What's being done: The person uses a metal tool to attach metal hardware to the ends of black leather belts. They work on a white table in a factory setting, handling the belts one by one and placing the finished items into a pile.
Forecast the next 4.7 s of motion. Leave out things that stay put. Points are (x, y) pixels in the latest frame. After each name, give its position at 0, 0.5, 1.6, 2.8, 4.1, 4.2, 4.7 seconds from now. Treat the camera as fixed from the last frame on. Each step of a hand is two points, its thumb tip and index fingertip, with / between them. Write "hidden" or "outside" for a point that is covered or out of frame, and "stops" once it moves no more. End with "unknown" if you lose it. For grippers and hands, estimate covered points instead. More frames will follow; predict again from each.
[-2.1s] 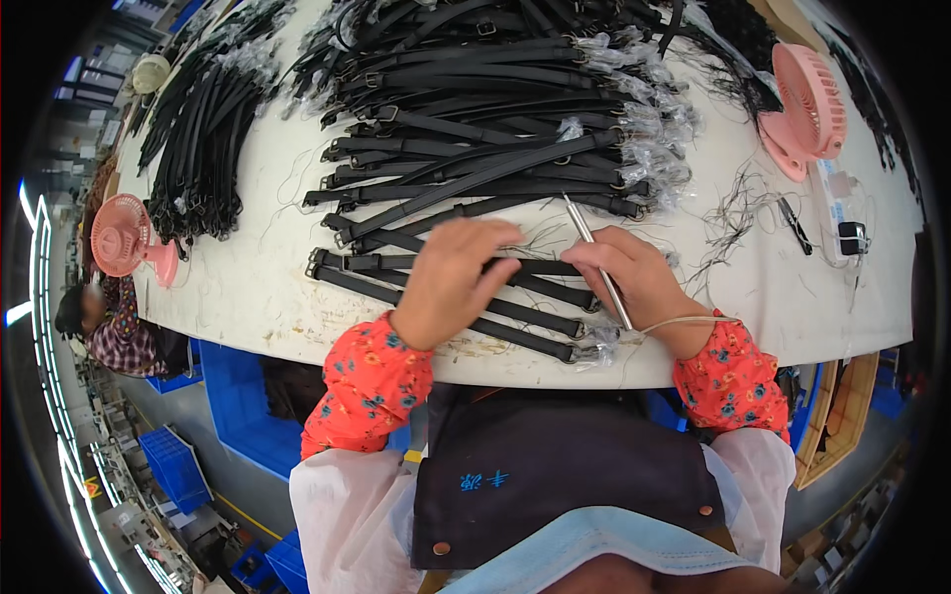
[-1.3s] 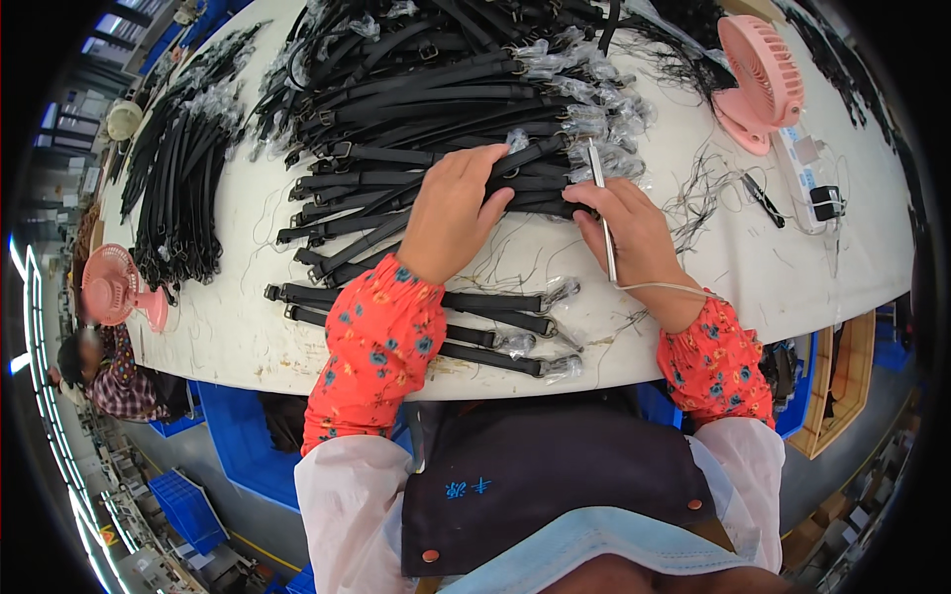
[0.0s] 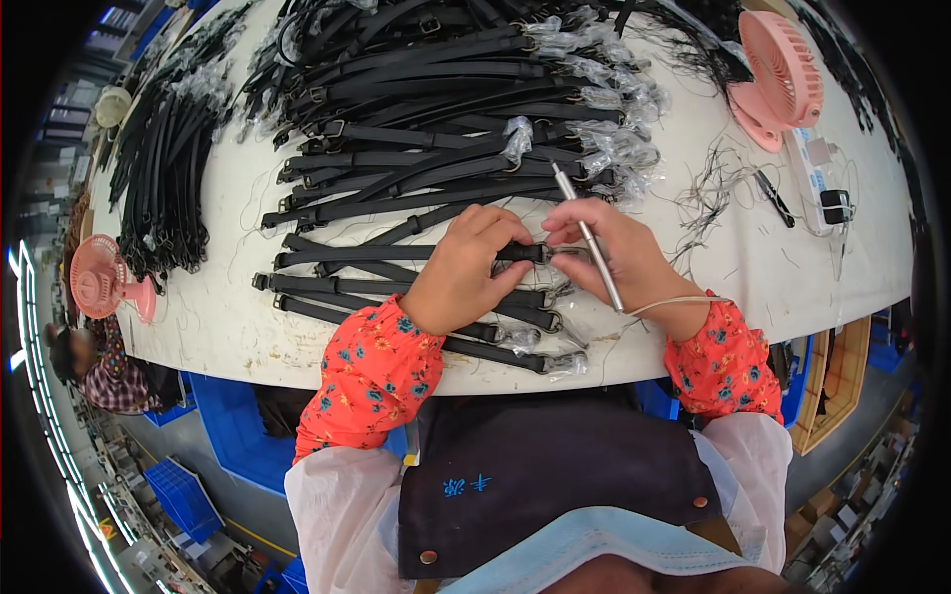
silver corded pen-shaped metal tool: (588, 238) (576, 251) (605, 232) (604, 230) (616, 223) (622, 219) (626, 214)
left hand: (524, 266)/(527, 242) (430, 266)/(435, 237) (512, 248)/(509, 243) (518, 258)/(521, 239) (508, 259)/(509, 246) (510, 259)/(510, 250) (523, 270)/(526, 236)
right hand: (559, 256)/(552, 212) (561, 260)/(550, 241) (574, 234)/(560, 258) (575, 229)/(559, 248) (586, 221)/(562, 234) (594, 216)/(568, 223) (602, 206)/(571, 219)

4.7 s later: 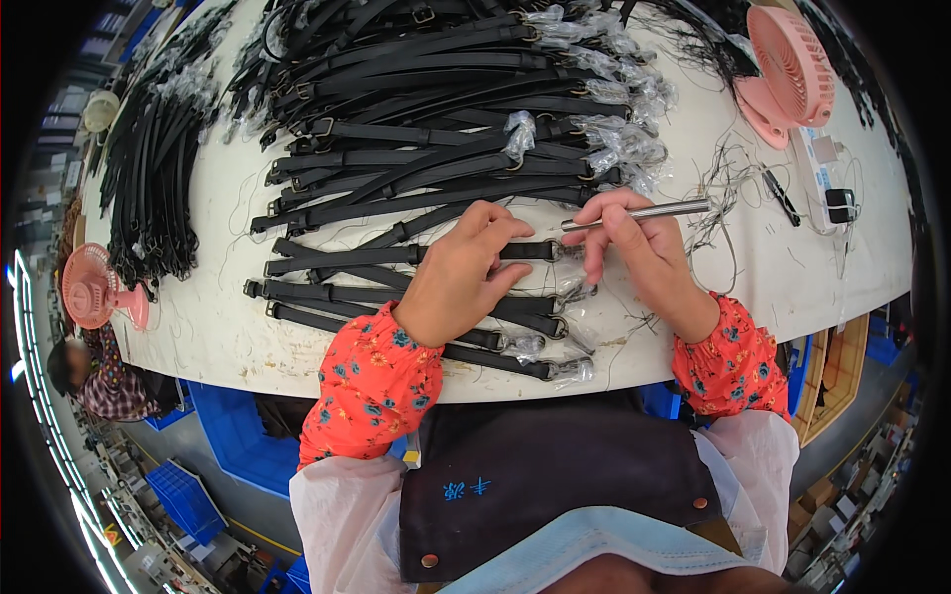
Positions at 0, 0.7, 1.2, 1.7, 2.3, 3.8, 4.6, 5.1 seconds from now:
silver corded pen-shaped metal tool: (635, 215) (620, 229) (610, 232) (610, 233) (618, 231) (581, 246) (590, 248) (575, 256)
left hand: (525, 272)/(528, 236) (530, 245)/(524, 242) (521, 237)/(518, 234) (521, 236)/(517, 233) (499, 276)/(505, 254) (506, 264)/(502, 242) (514, 267)/(512, 259) (516, 261)/(513, 254)
right hand: (610, 208)/(576, 219) (594, 226)/(573, 255) (579, 233)/(558, 253) (576, 233)/(556, 250) (587, 228)/(562, 242) (561, 267)/(550, 230) (562, 258)/(553, 227) (558, 257)/(544, 242)

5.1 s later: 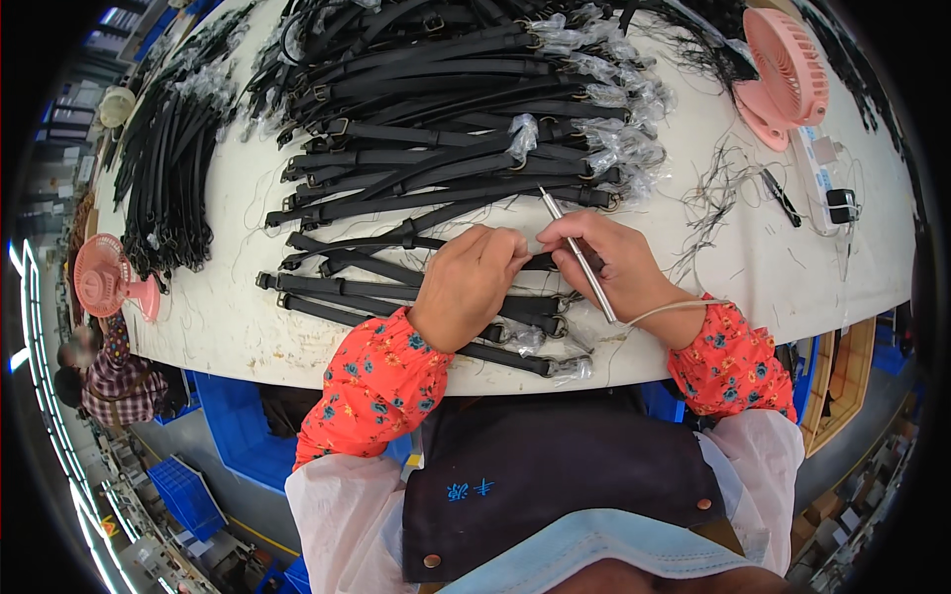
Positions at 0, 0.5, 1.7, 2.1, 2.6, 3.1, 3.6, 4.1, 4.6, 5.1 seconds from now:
silver corded pen-shaped metal tool: (576, 254) (618, 225) (607, 234) (613, 234) (573, 276) (591, 269) (583, 276) (582, 274) (570, 269) (580, 259)
left hand: (520, 259)/(517, 251) (516, 258)/(517, 252) (517, 261)/(518, 254) (513, 251)/(508, 245) (484, 220)/(476, 218) (480, 238)/(475, 237) (489, 237)/(484, 236) (478, 235)/(475, 226) (475, 272)/(477, 252) (496, 262)/(490, 249)
right hand: (560, 255)/(546, 239) (591, 222)/(568, 199) (581, 231)/(562, 254) (585, 233)/(563, 251) (564, 276)/(544, 261) (564, 269)/(554, 250) (554, 292)/(534, 275) (551, 289)/(531, 272) (559, 273)/(540, 259) (572, 262)/(548, 251)

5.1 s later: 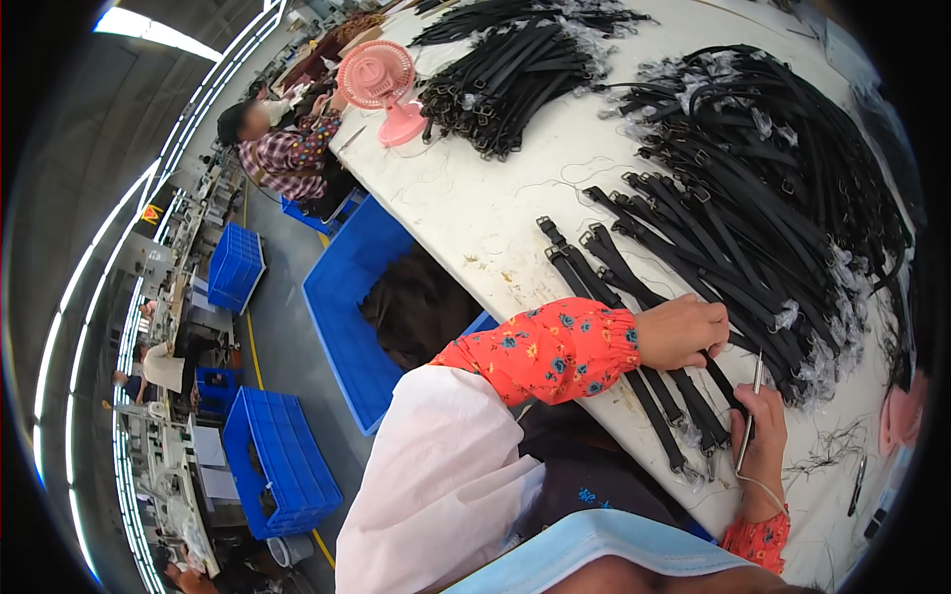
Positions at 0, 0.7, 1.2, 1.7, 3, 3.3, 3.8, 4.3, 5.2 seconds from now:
silver corded pen-shaped metal tool: (749, 414) (754, 413) (752, 411) (748, 412) (736, 418) (747, 413) (765, 409) (785, 393) (791, 407)
black leather belt with metal hardware: (675, 321) (676, 324) (687, 332) (695, 334) (687, 342) (695, 335) (695, 344) (680, 331) (680, 331)
black leather belt with metal hardware: (687, 270) (687, 270) (687, 270) (687, 270) (687, 270) (687, 270) (687, 270) (692, 287) (674, 307)
left hand: (700, 369)/(708, 358) (706, 354)/(706, 346) (729, 365)/(722, 362) (730, 347)/(722, 348) (729, 342)/(723, 344) (605, 177)/(605, 178) (700, 377)/(708, 371) (735, 312)/(751, 298) (721, 381)/(744, 370)
right hand: (740, 412)/(742, 392) (749, 404)/(749, 392) (744, 404)/(745, 392) (737, 403)/(739, 390) (729, 414)/(731, 398) (736, 411)/(741, 393) (752, 407)/(761, 386) (774, 392)/(784, 373) (770, 396)/(787, 373)

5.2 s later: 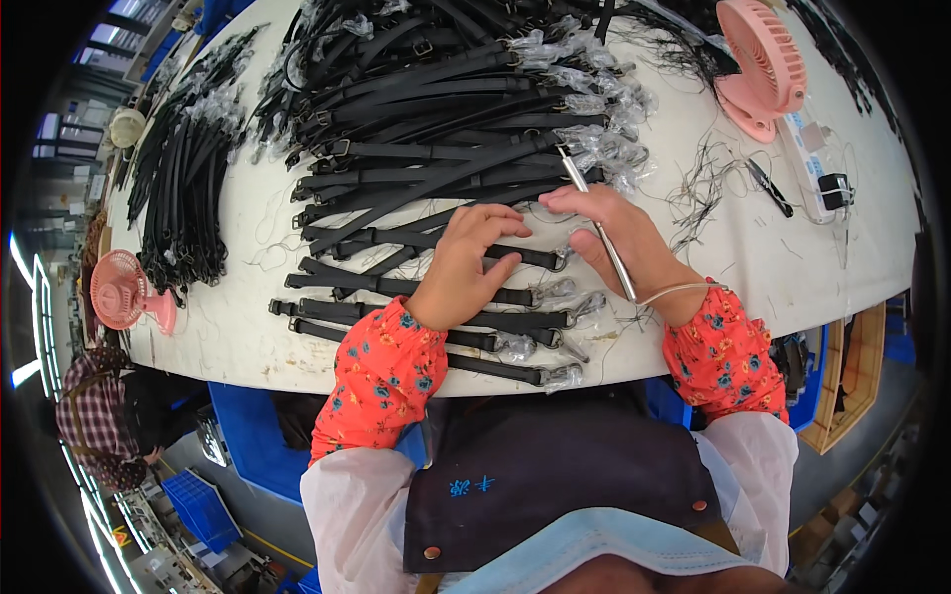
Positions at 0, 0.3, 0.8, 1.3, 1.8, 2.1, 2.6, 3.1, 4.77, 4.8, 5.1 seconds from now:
silver corded pen-shaped metal tool: (597, 223) (594, 228) (632, 191) (606, 212) (601, 214) (601, 215) (610, 207) (603, 208) (606, 208) (607, 208) (605, 223)
left hand: (515, 263)/(525, 235) (535, 275)/(544, 245) (536, 261)/(539, 251) (526, 277)/(523, 272) (527, 280)/(526, 276) (527, 281)/(526, 277) (526, 276)/(530, 252) (522, 253)/(524, 245) (510, 259)/(517, 231) (513, 264)/(521, 233) (493, 261)/(499, 234)
right hand: (565, 236)/(556, 204) (565, 244)/(554, 210) (612, 179)/(579, 182) (575, 208)/(590, 268) (571, 215)/(578, 263) (568, 218)/(567, 253) (583, 199)/(579, 254) (578, 202)/(576, 250) (578, 203)/(565, 242) (580, 201)/(566, 240) (567, 224)/(556, 235)

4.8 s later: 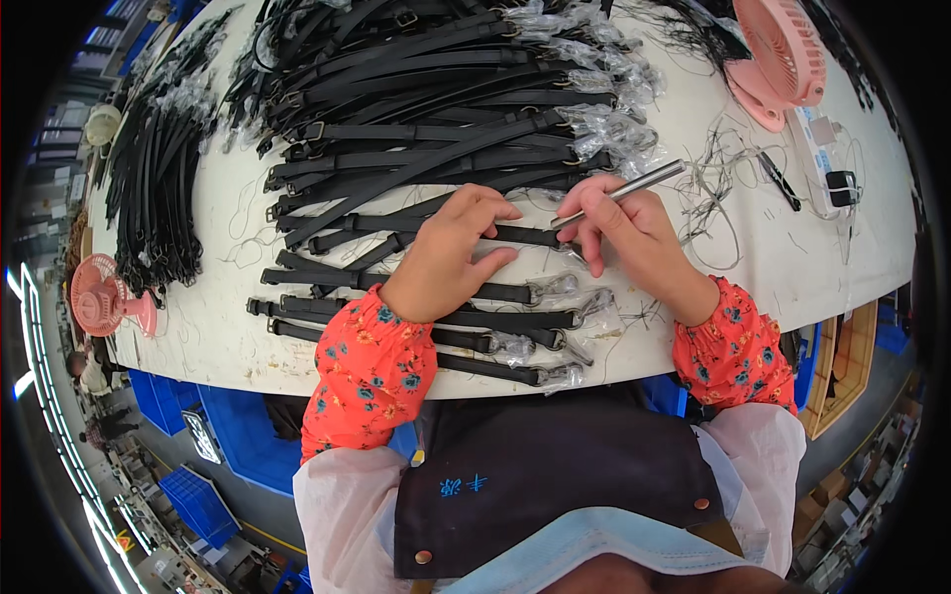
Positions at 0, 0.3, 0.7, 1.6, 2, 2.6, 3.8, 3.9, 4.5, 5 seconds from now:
silver corded pen-shaped metal tool: (615, 196) (613, 212) (584, 236) (596, 230) (594, 229) (585, 235) (591, 225) (592, 225) (608, 237) (572, 253)
left hand: (508, 254)/(518, 220) (486, 250)/(494, 222) (500, 240)/(505, 218) (500, 240)/(505, 224) (489, 226)/(495, 223) (506, 219)/(505, 226) (502, 208)/(503, 218) (502, 208)/(503, 218) (517, 266)/(525, 243) (514, 266)/(515, 242)
right hand: (586, 189)/(568, 230) (571, 213)/(558, 224) (556, 248)/(548, 230) (568, 238)/(556, 222) (566, 239)/(554, 224) (561, 245)/(546, 227) (557, 232)/(550, 260) (557, 233)/(548, 258) (568, 249)/(558, 234) (560, 276)/(547, 253)

